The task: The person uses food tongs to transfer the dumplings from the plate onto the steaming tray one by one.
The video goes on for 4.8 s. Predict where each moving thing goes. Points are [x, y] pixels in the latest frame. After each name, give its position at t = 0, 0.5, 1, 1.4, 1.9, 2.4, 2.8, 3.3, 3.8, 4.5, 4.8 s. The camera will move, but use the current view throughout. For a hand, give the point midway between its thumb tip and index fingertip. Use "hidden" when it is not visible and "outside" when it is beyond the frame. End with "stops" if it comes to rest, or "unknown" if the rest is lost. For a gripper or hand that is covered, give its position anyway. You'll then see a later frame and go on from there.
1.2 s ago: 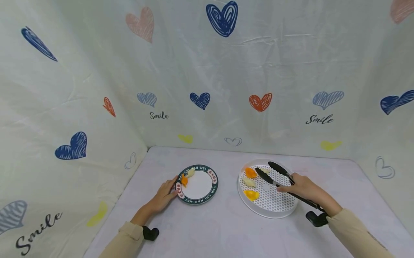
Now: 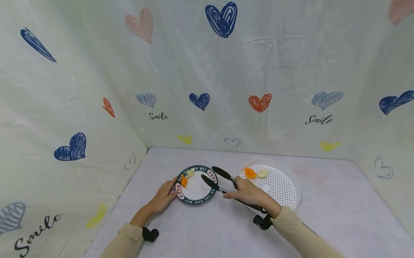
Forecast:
black and silver food tongs: [230, 188] [211, 193] [206, 196] [204, 196] [203, 195] [203, 195] [206, 193] [218, 190] [236, 191] [263, 195] [273, 195]
orange dumpling: [184, 182] [184, 182] [184, 182] [184, 182] [184, 181] [185, 182] [186, 179] [195, 172] [211, 173] [237, 172] [247, 172]
right hand: [227, 194] [207, 198] [199, 200] [197, 199] [197, 200] [197, 201] [200, 200] [212, 195] [229, 194] [256, 198] [267, 197]

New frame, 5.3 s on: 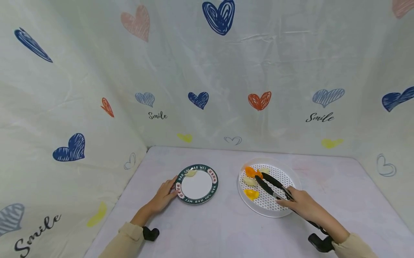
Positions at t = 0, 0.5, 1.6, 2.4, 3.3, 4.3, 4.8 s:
black and silver food tongs: [285, 196] [289, 196] [288, 196] [282, 190] [251, 186] [223, 169] [217, 168]
orange dumpling: [259, 176] [263, 177] [262, 180] [262, 184] stops
right hand: [281, 197] [286, 197] [284, 199] [280, 192] [244, 189] [222, 173] [215, 170]

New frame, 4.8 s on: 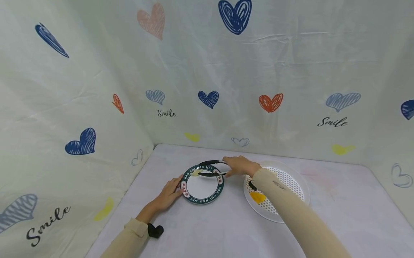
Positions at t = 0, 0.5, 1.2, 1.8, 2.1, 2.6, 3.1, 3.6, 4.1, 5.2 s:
black and silver food tongs: [224, 168] [223, 170] [223, 171] [225, 170] [228, 170] [236, 176] [247, 180] [263, 185] [281, 190] [313, 195]
cream dumpling: [197, 173] [197, 172] [197, 173] [199, 170] [201, 169] [206, 175] [215, 178] [228, 181] [243, 184] [278, 184]
right hand: [222, 170] [220, 173] [219, 174] [222, 172] [226, 173] [234, 180] [246, 187] [261, 192] [279, 196] [313, 201]

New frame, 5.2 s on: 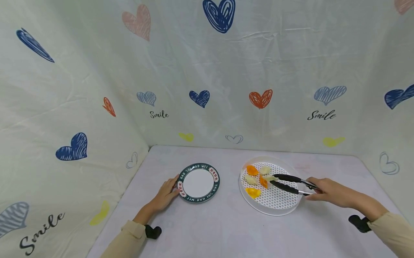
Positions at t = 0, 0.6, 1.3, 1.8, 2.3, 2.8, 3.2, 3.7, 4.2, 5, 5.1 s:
black and silver food tongs: [305, 188] [306, 185] [306, 186] [308, 184] [303, 177] [294, 179] [286, 176] [270, 178] [250, 183] [225, 192] [224, 191]
right hand: [305, 194] [307, 193] [307, 193] [308, 190] [303, 183] [294, 184] [283, 179] [266, 183] [247, 184] [222, 193] [220, 193]

